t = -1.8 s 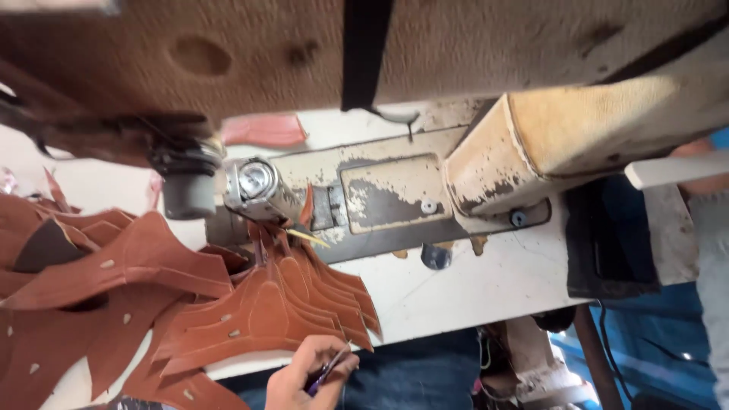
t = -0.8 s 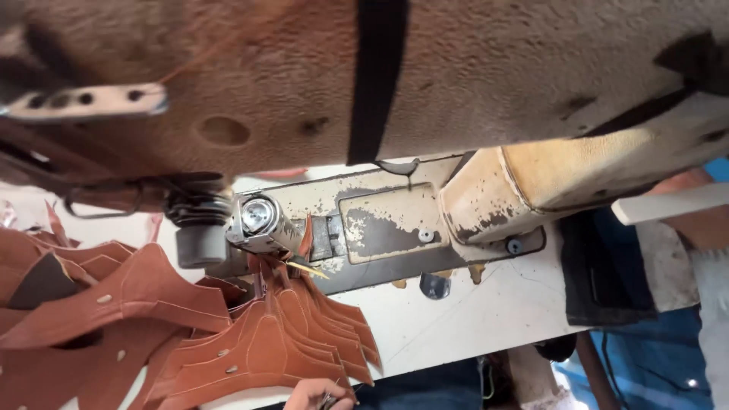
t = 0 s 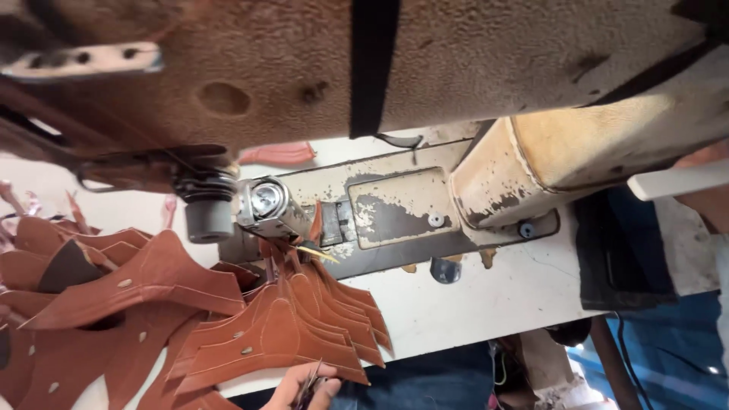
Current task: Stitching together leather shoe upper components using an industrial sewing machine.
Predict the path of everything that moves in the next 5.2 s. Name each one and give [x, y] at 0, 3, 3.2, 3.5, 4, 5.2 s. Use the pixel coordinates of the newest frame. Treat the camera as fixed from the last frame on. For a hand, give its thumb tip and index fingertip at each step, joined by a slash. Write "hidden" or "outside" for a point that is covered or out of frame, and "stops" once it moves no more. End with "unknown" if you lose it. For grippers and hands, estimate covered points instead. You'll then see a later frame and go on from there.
purple thread snips: [308, 389] hidden hidden [285, 267] [344, 236] [369, 398]
right hand: [654, 142]/[668, 135] [514, 362]/[522, 359] [354, 363]/[346, 345] [271, 252]/[265, 252] [235, 195]/[239, 192] outside

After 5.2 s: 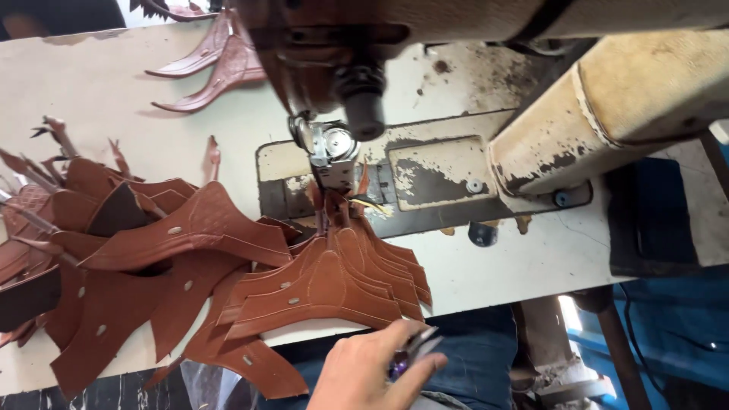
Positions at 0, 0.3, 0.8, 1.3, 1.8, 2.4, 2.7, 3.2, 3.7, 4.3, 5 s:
purple thread snips: [410, 353] outside [451, 252] [432, 208] stops
metal bobbin cover plate: hidden hidden [491, 197] [361, 143] [361, 142] [340, 136] stops
brown leather shoe upper: [233, 68] [233, 68] [233, 68] [233, 68] [233, 68] [233, 68] [233, 68] [237, 121] [188, 192] [214, 93] [209, 75]
left hand: [439, 350]/[423, 331] outside/[649, 397] [440, 272]/[438, 241] [355, 317]/[353, 297] [309, 291]/[310, 280] [263, 161]/[244, 130] [267, 45]/[241, 43] [217, 102]/[224, 89] [267, 200]/[258, 185] [280, 99]/[280, 88] [273, 96]/[275, 85]
right hand: [668, 401]/[662, 391] [571, 284]/[574, 261] [494, 212]/[493, 201] [355, 133]/[351, 121] [357, 136]/[356, 127] [352, 140]/[344, 113] [419, 185]/[401, 164] [406, 219]/[378, 218] [375, 183]/[348, 191] [319, 149]/[316, 135] [317, 145]/[312, 131]

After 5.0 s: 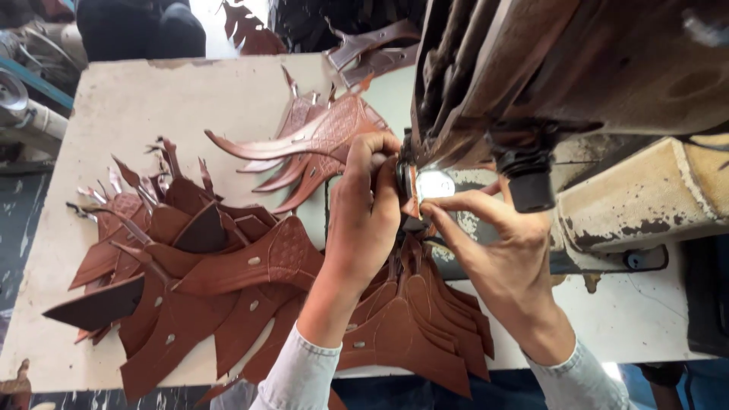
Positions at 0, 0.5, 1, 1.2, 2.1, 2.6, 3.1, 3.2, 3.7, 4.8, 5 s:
brown leather shoe upper: [330, 131] [340, 115] [315, 124] stops
brown leather shoe upper: [393, 339] [393, 339] [382, 323] [303, 283] [386, 214] [332, 135] [347, 160] [347, 160] [347, 160] hidden hidden
brown leather shoe upper: hidden hidden hidden [388, 313] [388, 313] [388, 313] [385, 310] [368, 306] [333, 205] [350, 163] [350, 163]
brown leather shoe upper: hidden hidden hidden hidden hidden hidden hidden [405, 318] [405, 318] [405, 318] [370, 306]
left hand: [393, 159]/[397, 149] [397, 142]/[405, 131] [413, 369]/[397, 328] [415, 306]/[387, 254] [390, 199]/[394, 175] [387, 159]/[391, 139] [404, 317]/[393, 275] [427, 347]/[398, 295] [388, 243]/[391, 209] [392, 227]/[381, 179] [418, 348]/[404, 304]
right hand: [432, 212]/[431, 198] [418, 360]/[437, 308] [449, 350]/[439, 329] [442, 287]/[426, 262] [442, 256]/[423, 199] [441, 286]/[439, 238] [447, 338]/[445, 308] [443, 329]/[438, 310] [444, 259]/[433, 225] [444, 375]/[440, 335] [455, 344]/[442, 334]

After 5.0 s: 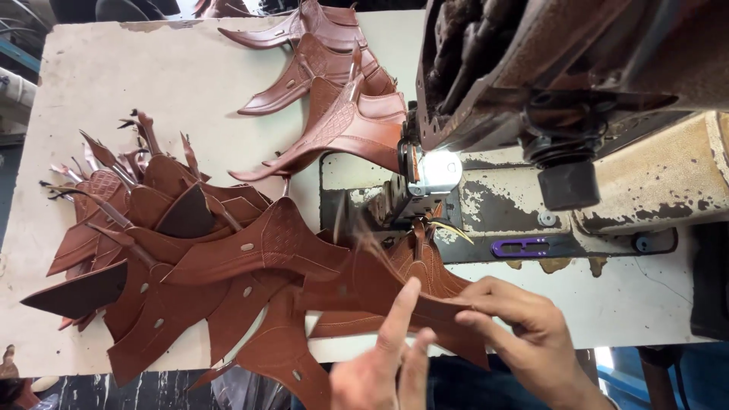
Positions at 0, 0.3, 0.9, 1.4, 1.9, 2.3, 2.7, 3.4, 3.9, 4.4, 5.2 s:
brown leather shoe upper: [374, 287] [305, 206] [343, 134] [342, 139] [342, 139] hidden hidden hidden hidden hidden hidden
brown leather shoe upper: hidden [428, 306] [428, 306] [411, 306] [303, 224] [335, 154] [327, 114] [352, 135] [352, 135] hidden hidden
brown leather shoe upper: hidden hidden hidden hidden [433, 317] [433, 317] [433, 317] [399, 279] [313, 181] [328, 145] [344, 145]
brown leather shoe upper: hidden hidden hidden hidden hidden hidden hidden hidden [412, 289] [412, 289] [382, 289]
left hand: [425, 330]/[410, 283] [392, 251]/[374, 197] [390, 167]/[398, 143] [381, 218]/[369, 163] [404, 271]/[379, 214] [392, 201]/[388, 163] [386, 150]/[386, 120] [444, 360]/[399, 291] [388, 221]/[381, 182] [389, 174]/[391, 147] [439, 346]/[414, 289]
right hand: [464, 323]/[449, 312] [451, 239]/[434, 217] [466, 250]/[422, 196] [447, 343]/[452, 310] [445, 251]/[433, 230] [451, 240]/[422, 189] [455, 241]/[426, 190] [454, 331]/[446, 311] [451, 249]/[434, 204] [452, 250]/[419, 196] [456, 343]/[454, 318]

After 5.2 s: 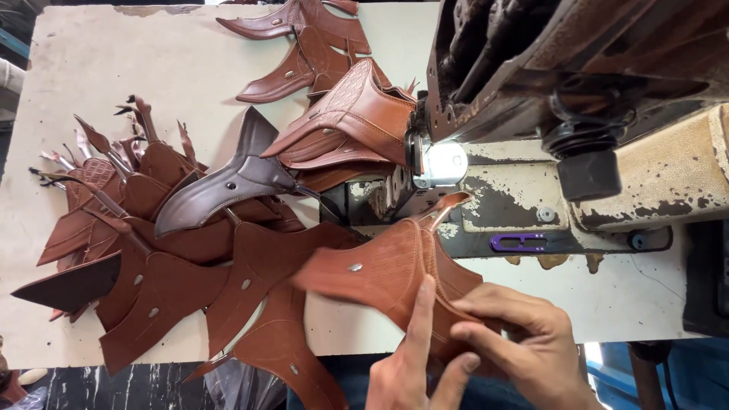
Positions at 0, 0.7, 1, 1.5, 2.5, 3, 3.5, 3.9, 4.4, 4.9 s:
brown leather shoe upper: [390, 268] [362, 273] [349, 277] [324, 170] [335, 92] [330, 98] [358, 110] [356, 105] [353, 116] [353, 116]
brown leather shoe upper: [458, 277] [458, 277] [458, 277] [458, 277] [458, 277] [458, 277] [458, 277] [458, 277] [348, 280] [327, 142]
left hand: [443, 328]/[420, 271] [413, 328]/[403, 278] [405, 322]/[374, 271] [396, 212]/[390, 172] [389, 166]/[375, 111] [397, 137]/[404, 112] [409, 149]/[416, 129] [407, 137]/[410, 109] [443, 329]/[401, 262] [397, 183]/[396, 147]
right hand: [460, 325]/[458, 301] [431, 308]/[446, 278] [425, 310]/[434, 295] [456, 236]/[443, 193] [435, 297]/[447, 255] [536, 280]/[541, 250] unknown

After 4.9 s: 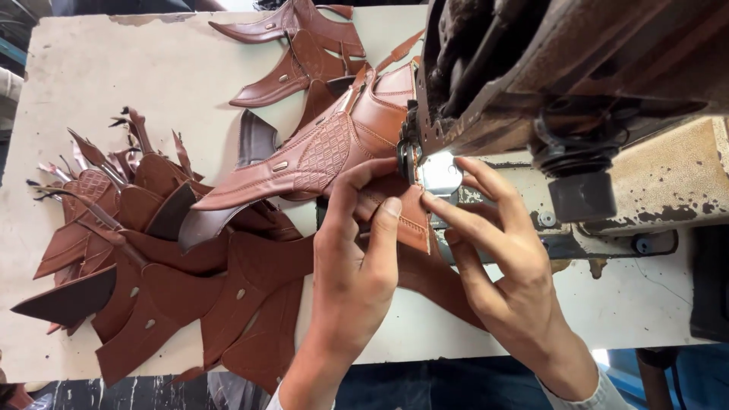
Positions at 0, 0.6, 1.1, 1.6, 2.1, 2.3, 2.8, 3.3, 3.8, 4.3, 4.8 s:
brown leather shoe upper: [319, 162] [323, 113] [339, 141] [339, 141] [339, 141] [339, 141] hidden hidden hidden hidden hidden
brown leather shoe upper: [427, 279] [427, 279] [398, 314] [296, 215] [340, 157] [342, 134] [352, 137] stops
glossy brown leather shoe upper: [253, 142] [253, 142] [253, 142] [253, 142] [253, 142] [253, 142] [253, 142] [256, 138] [190, 60] [382, 379] [464, 379]
left hand: [395, 199]/[393, 161] [396, 143]/[393, 103] [462, 386]/[421, 327] [403, 255]/[392, 210] [406, 202]/[409, 168] [401, 178]/[410, 153] [251, 137]/[233, 121] [247, 164]/[249, 114] [144, 103]/[158, 95] [320, 399]/[320, 408] [424, 399]/[419, 360]
right hand: [455, 237]/[427, 199] [465, 280]/[459, 235] [484, 373]/[481, 358] [482, 248]/[470, 216] [462, 252]/[439, 199] [462, 254]/[437, 195] [479, 285]/[484, 235] [441, 314]/[435, 274] [445, 334]/[432, 301] [471, 305]/[423, 272] [488, 318]/[451, 302]

